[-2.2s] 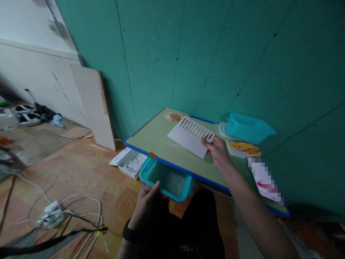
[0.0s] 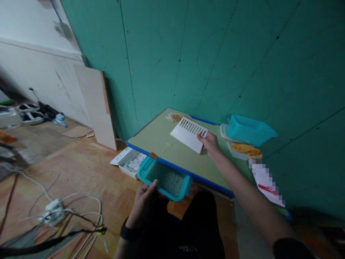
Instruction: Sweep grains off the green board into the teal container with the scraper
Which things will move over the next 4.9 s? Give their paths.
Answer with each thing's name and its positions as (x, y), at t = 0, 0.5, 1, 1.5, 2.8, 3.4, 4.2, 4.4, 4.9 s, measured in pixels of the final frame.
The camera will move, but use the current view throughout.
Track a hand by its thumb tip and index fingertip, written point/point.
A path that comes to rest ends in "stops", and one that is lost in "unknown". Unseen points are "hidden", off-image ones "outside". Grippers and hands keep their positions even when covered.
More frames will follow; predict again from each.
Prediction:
white slotted scraper: (189, 135) (174, 148) (177, 149) (180, 151) (244, 158) (225, 147) (199, 140) (191, 141) (198, 141)
right hand: (195, 134)/(197, 134) (183, 146)/(185, 146) (186, 148)/(189, 148) (189, 152)/(190, 151) (252, 165)/(254, 163) (233, 151)/(234, 151) (208, 142)/(209, 141) (200, 142)/(201, 142) (207, 143)/(209, 143)

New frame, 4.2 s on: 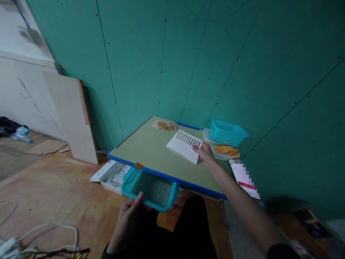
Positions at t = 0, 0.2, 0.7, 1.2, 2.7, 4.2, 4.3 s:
white slotted scraper: (184, 146) (177, 147) (183, 147) (189, 160) (170, 139) (159, 158) (158, 159)
right hand: (192, 147)/(193, 146) (185, 148)/(186, 147) (190, 148)/(193, 148) (197, 160)/(198, 159) (177, 140)/(178, 138) (168, 157)/(169, 156) (168, 157)/(169, 156)

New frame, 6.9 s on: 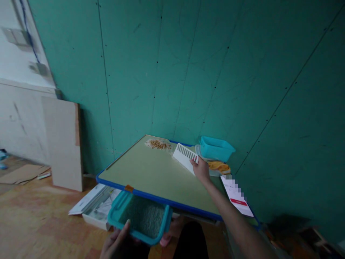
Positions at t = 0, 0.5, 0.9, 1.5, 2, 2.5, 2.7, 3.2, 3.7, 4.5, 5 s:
white slotted scraper: (185, 158) (184, 158) (179, 160) (169, 166) (172, 163) (197, 185) (190, 185) (176, 186) (167, 187) (177, 172) (159, 175)
right hand: (192, 160)/(193, 161) (191, 159)/(191, 159) (186, 161)/(186, 160) (177, 167)/(177, 167) (180, 164)/(180, 164) (205, 186)/(204, 183) (198, 185)/(198, 183) (184, 186)/(184, 182) (175, 186)/(176, 185) (184, 173)/(186, 173) (166, 174)/(169, 174)

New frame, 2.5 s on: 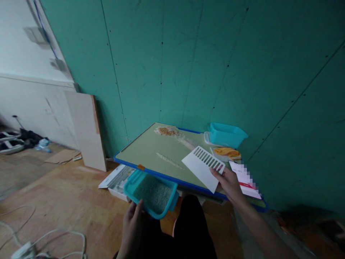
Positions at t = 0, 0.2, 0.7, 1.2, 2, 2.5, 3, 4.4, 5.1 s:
white slotted scraper: (203, 167) (197, 167) (183, 167) (173, 167) (184, 155) (167, 157) (165, 159) (189, 137) (183, 141)
teal container with clip handles: (151, 193) (151, 193) (152, 191) (152, 191) (151, 191) (151, 189) (150, 190) (146, 188) (147, 187)
left hand: (144, 200)/(145, 199) (143, 201)/(144, 203) (147, 198)/(147, 205) (145, 197)/(146, 206) (145, 198)/(147, 202) (145, 195)/(149, 207) (145, 196)/(148, 207) (141, 196)/(145, 207) (142, 195)/(144, 207)
right hand: (212, 168)/(211, 166) (204, 167)/(204, 165) (190, 167)/(190, 165) (181, 167)/(182, 166) (190, 156)/(193, 156) (173, 156)/(176, 157) (173, 157)/(176, 158) (193, 139)/(196, 140) (188, 143)/(190, 144)

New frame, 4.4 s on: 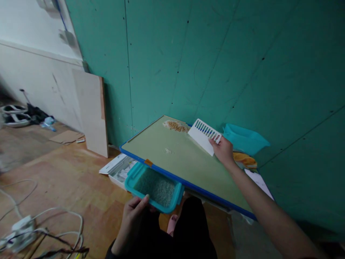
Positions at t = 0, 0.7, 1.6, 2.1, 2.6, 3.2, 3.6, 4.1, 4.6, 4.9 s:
white slotted scraper: (204, 137) (196, 140) (170, 154) (168, 163) (174, 153) (170, 157) (225, 158) (234, 164) (217, 152) (209, 146)
right hand: (209, 139)/(211, 140) (202, 143)/(204, 144) (180, 159)/(182, 161) (178, 167)/(179, 170) (181, 154)/(184, 154) (178, 157)/(181, 157) (233, 166)/(234, 165) (242, 170)/(244, 173) (224, 155)/(225, 155) (216, 149)/(217, 148)

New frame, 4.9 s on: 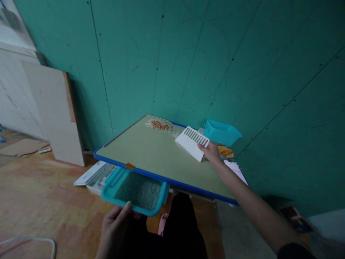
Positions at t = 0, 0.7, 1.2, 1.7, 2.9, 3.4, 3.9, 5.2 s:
white slotted scraper: (192, 142) (171, 144) (156, 148) (179, 156) (172, 153) (158, 159) (167, 158) (144, 148)
teal container with clip handles: (135, 191) (136, 191) (136, 192) (135, 192) (134, 193) (133, 193) (133, 193) (125, 191)
left hand: (132, 202)/(134, 210) (132, 202)/(134, 213) (130, 202)/(134, 215) (130, 203)/(133, 216) (126, 202)/(130, 215) (125, 202)/(129, 214) (125, 202)/(129, 214) (117, 202)/(121, 214)
right hand: (198, 145)/(200, 144) (177, 145)/(180, 144) (163, 148)/(166, 149) (186, 156)/(188, 156) (179, 154)/(182, 153) (167, 158)/(170, 157) (175, 159)/(177, 158) (152, 148)/(156, 147)

